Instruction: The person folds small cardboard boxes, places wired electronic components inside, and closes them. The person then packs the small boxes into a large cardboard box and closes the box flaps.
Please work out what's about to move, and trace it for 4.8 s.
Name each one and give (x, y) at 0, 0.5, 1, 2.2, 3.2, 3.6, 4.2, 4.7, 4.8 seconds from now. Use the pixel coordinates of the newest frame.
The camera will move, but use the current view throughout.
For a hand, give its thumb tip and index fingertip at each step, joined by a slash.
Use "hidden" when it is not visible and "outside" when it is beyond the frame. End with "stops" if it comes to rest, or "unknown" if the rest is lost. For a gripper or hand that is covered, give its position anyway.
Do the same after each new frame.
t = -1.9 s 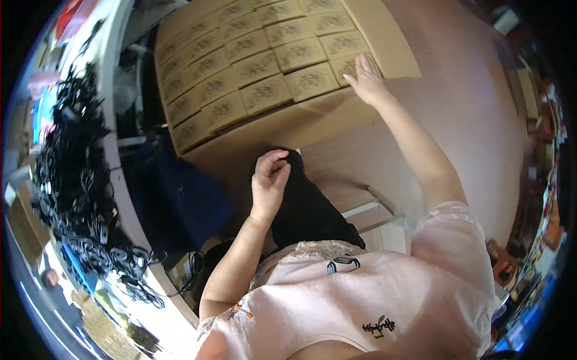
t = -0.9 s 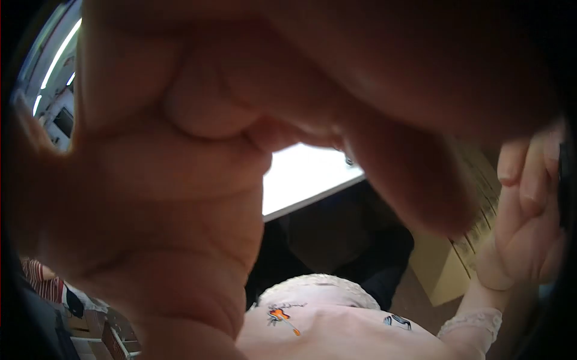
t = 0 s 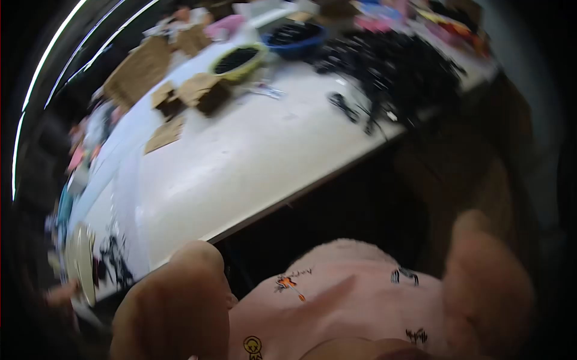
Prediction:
large cardboard box filled with small boxes: (455, 175) (455, 175) (455, 175) (467, 166) (467, 164) (468, 169) (470, 172) (459, 172) (462, 167)
left hand: outside (414, 179)/(417, 172) (399, 160)/(395, 155) (431, 131)/(419, 122) (429, 123)/(418, 124) (427, 123)/(415, 122) (425, 123)/(414, 123) (418, 126)/(408, 127) (424, 123)/(413, 124)
right hand: (467, 319)/(485, 325) (454, 211)/(456, 206) (475, 221)/(482, 224) (478, 223)/(484, 223) (502, 197)/(503, 201) (499, 205)/(499, 209) (503, 195)/(502, 200) (497, 202)/(495, 205) (498, 198)/(496, 202)

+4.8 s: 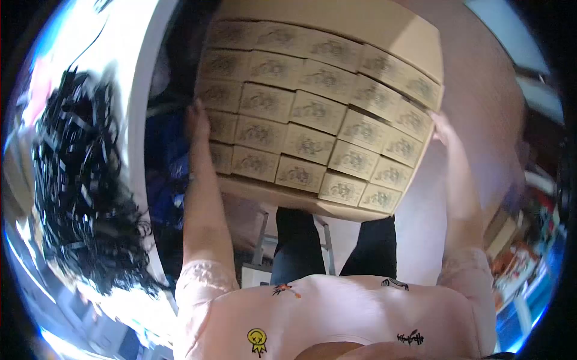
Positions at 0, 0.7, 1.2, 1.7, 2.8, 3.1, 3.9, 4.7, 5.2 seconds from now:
large cardboard box filled with small boxes: (316, 112) (320, 113) (344, 110) (316, 93) (371, 121) (365, 128) (372, 152) (350, 127) (333, 135)
left hand: (198, 99)/(192, 101) (197, 100)/(200, 106) (207, 67)/(210, 72) (169, 94)/(171, 93) (299, 132)/(279, 113) (298, 130)/(282, 112) (298, 146)/(273, 136) (299, 143)/(274, 139) (277, 196)/(273, 198)
right hand: (428, 109)/(426, 108) (437, 119)/(436, 117) (440, 147)/(438, 145) (439, 145)/(440, 144) (446, 121)/(439, 126) (453, 130)/(449, 132) (470, 150)/(464, 134) (344, 111)/(333, 88) (323, 96)/(310, 79)

